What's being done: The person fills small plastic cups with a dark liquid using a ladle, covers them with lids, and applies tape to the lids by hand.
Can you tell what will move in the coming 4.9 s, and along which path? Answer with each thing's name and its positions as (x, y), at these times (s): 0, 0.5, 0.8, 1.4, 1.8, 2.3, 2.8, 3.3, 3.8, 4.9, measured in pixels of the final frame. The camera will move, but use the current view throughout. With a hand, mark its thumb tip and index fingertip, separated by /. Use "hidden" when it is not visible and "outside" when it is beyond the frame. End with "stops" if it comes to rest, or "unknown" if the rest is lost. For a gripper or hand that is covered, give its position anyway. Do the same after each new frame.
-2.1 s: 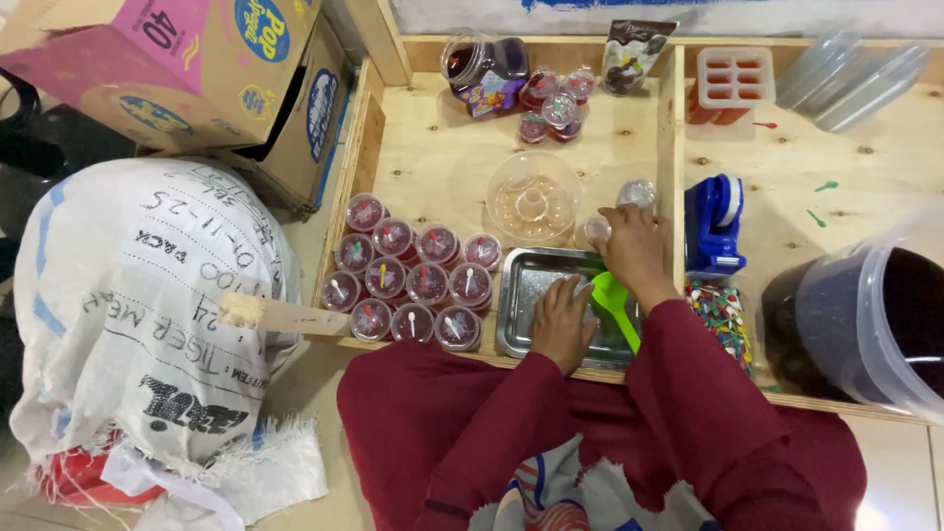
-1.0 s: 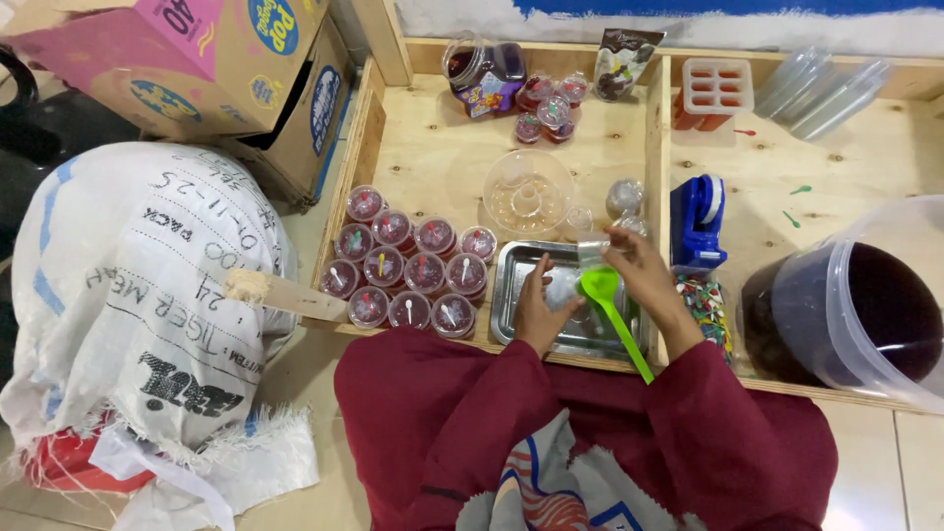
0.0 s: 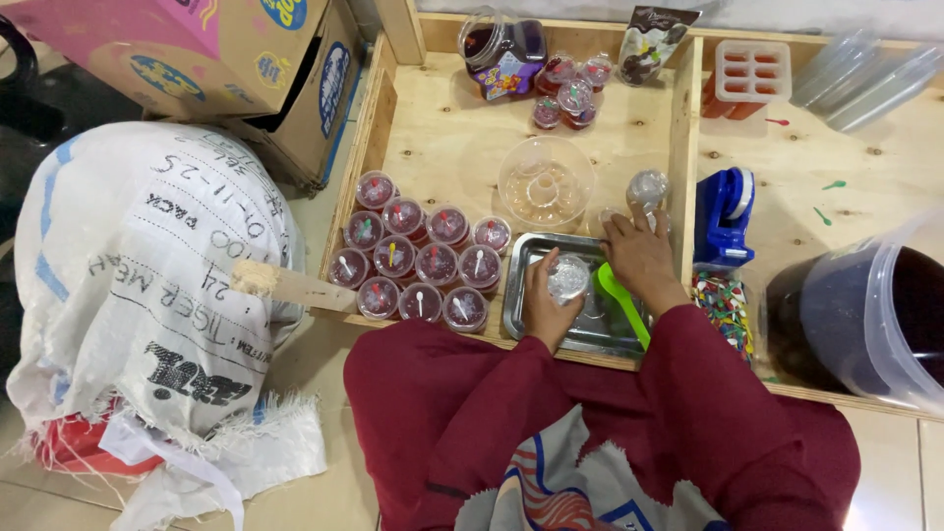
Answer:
green plastic ladle: (622, 301) (629, 302) (631, 312) (636, 298) (693, 306) outside (879, 294) (937, 336) (905, 293) outside
small clear plastic cup: (566, 277) (575, 282) (584, 289) (587, 299) (571, 286) (579, 288) (583, 287) (585, 288) (592, 287) outside
left hand: (582, 298)/(556, 250) (590, 303)/(568, 256) (591, 310)/(576, 259) (608, 320)/(582, 267) (595, 298)/(556, 257) (599, 303)/(568, 264) (600, 306)/(572, 264) (603, 305)/(575, 264) (611, 305)/(583, 262) outside
right hand: (602, 244)/(605, 225) (639, 337)/(655, 317) (646, 387)/(665, 353) (672, 325)/(677, 305) (763, 349)/(743, 332) outside (900, 305)/(888, 294) (930, 332)/(926, 338) (926, 300)/(913, 292) outside

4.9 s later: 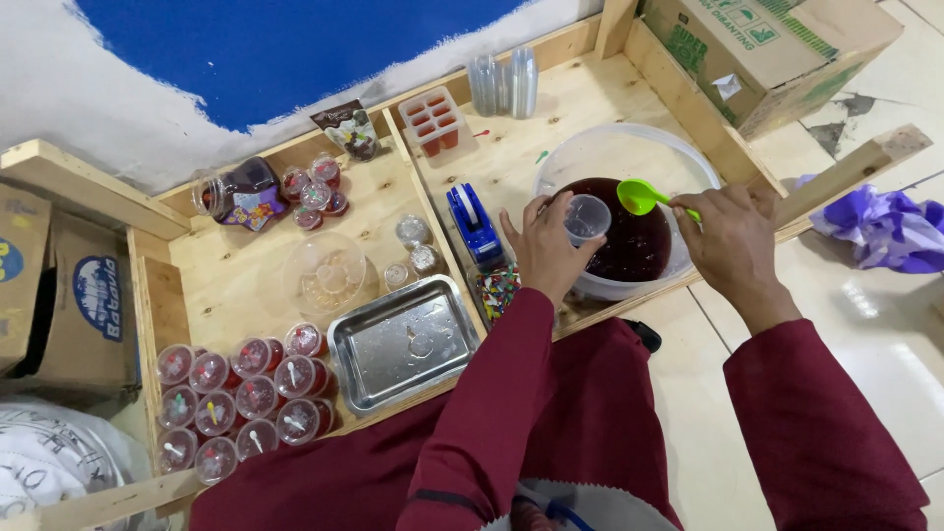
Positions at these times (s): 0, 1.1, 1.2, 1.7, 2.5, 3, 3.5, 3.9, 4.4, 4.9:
green plastic ladle: (656, 201) (660, 222) (638, 229) (647, 211) (698, 204) (634, 230) (648, 210) (653, 226) (681, 207) (609, 234)
right hand: (672, 209)/(674, 204) (725, 239)/(707, 239) (685, 264)/(678, 265) (669, 220)/(668, 221) (777, 199)/(745, 203) (688, 262)/(675, 274) (677, 225)/(676, 230) (686, 210)/(685, 214) (760, 205)/(734, 210) (647, 285)/(644, 285)

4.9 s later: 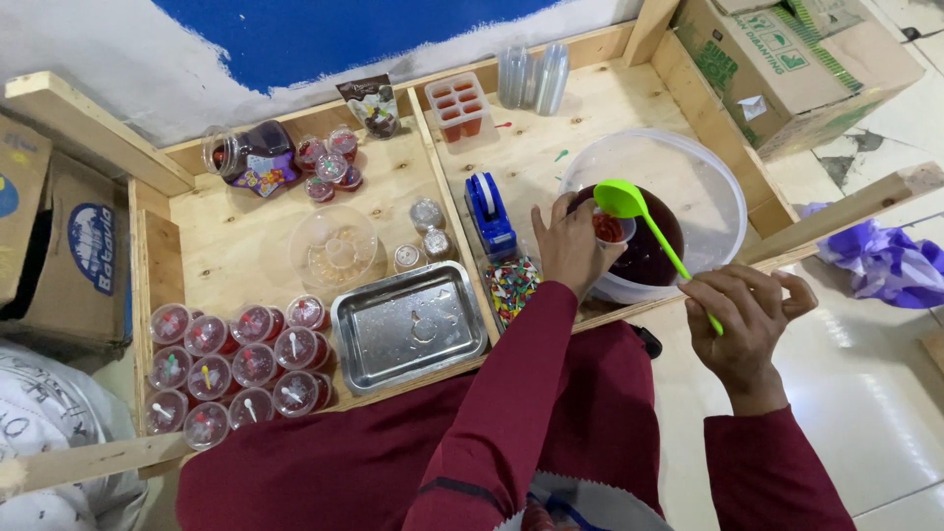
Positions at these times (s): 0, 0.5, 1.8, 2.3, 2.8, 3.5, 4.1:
green plastic ladle: (655, 236) (682, 230) (678, 229) (675, 225) (700, 231) (686, 226) (694, 218)
right hand: (689, 290)/(685, 290) (705, 233)/(705, 235) (713, 301)/(709, 291) (700, 226)/(697, 229) (759, 232)/(735, 235) (752, 260)/(729, 258) (734, 256)/(721, 259)

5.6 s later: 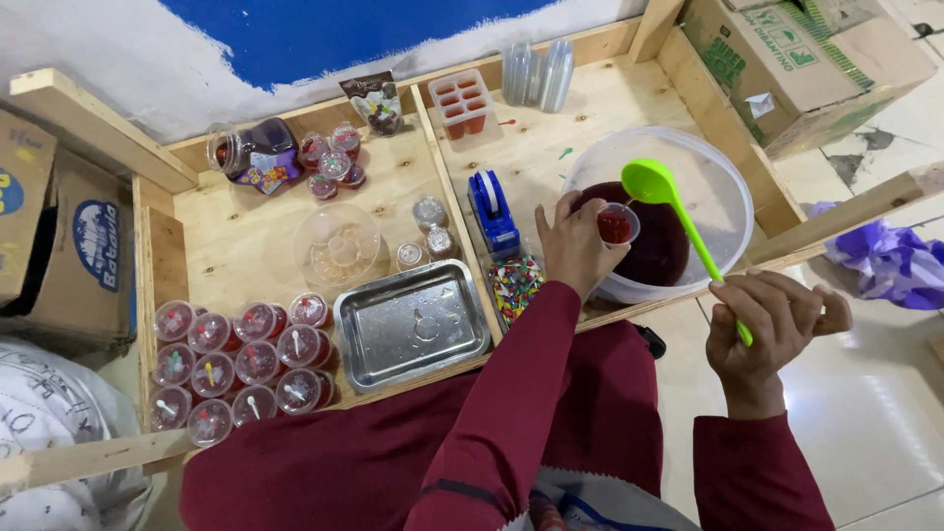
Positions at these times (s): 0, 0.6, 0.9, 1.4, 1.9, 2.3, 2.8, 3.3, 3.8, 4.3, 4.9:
green plastic ladle: (686, 226) (672, 238) (699, 236) (700, 230) (715, 238) (714, 252) (705, 242) (687, 236) (691, 231) (723, 228) (693, 237)
right hand: (725, 306)/(719, 292) (700, 238)/(700, 241) (750, 236)/(735, 241) (774, 270)/(748, 266) (746, 309)/(739, 297) (750, 313)/(738, 301) (747, 272)/(736, 270) (719, 241)/(716, 243) (726, 238)/(720, 243) (800, 262)/(775, 256) (717, 322)/(715, 309)

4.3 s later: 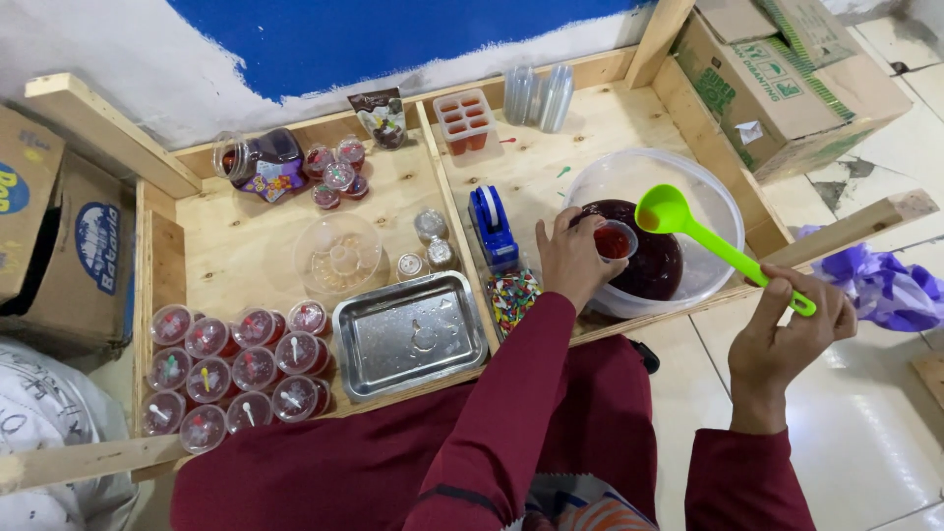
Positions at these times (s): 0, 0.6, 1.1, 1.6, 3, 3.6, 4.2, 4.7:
green plastic ladle: (715, 245) (690, 252) (727, 270) (727, 288) (432, 337) (391, 315) stops
small clear plastic cup: (614, 242) (612, 239) (614, 242) (604, 220) (430, 328) stops
clear plastic cup lid: hidden hidden hidden hidden hidden (390, 272) (374, 256) (378, 252)
left hand: (627, 264)/(602, 222) (625, 264)/(602, 222) (632, 263)/(609, 223) (625, 242)/(595, 201) (440, 346)/(414, 313) (385, 349)/(369, 315) (347, 319)/(361, 328) (342, 311)/(349, 306)
right hand: (788, 277)/(765, 272) (711, 333)/(709, 321) (733, 334)/(721, 322) (791, 342)/(778, 337) (470, 393)/(476, 365) (471, 354)/(471, 329) (377, 268)/(367, 250) (384, 265)/(386, 260)

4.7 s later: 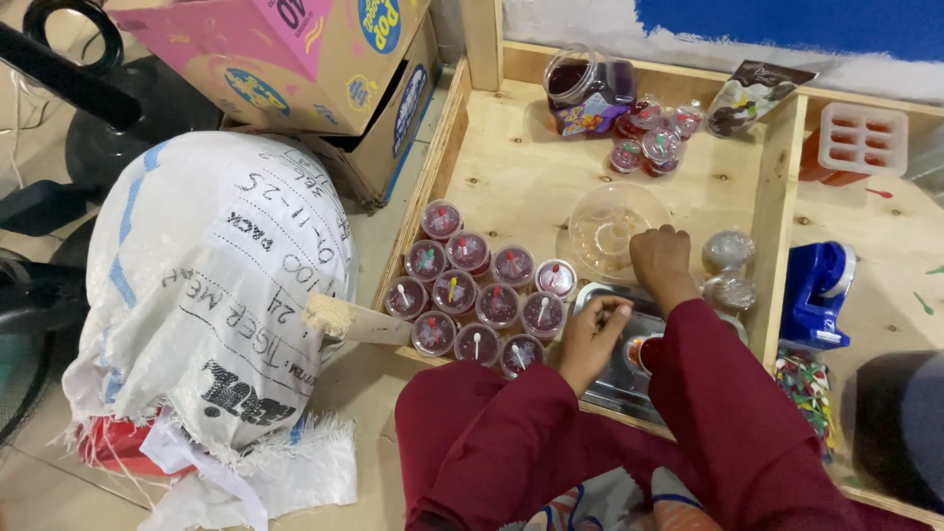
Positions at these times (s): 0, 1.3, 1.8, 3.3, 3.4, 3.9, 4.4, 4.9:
small clear plastic cup: (640, 353) (640, 353) (658, 355) stops
clear plastic cup lid: (649, 243) (685, 402) (679, 365) (662, 355) (663, 356) (669, 361) (665, 357) (662, 356)
left hand: (625, 308)/(629, 303) (667, 388)/(656, 375) (642, 347)/(635, 331) (644, 354)/(643, 338) (644, 350)/(643, 330) (664, 371)/(658, 330) (673, 389)/(659, 339) (661, 386)/(656, 341)
right hand: (641, 258)/(646, 253) (660, 423)/(695, 379) (670, 390)/(696, 348) (657, 385)/(674, 337) (652, 386)/(677, 338) (670, 390)/(679, 333) (674, 378)/(671, 344) (669, 379)/(673, 351)

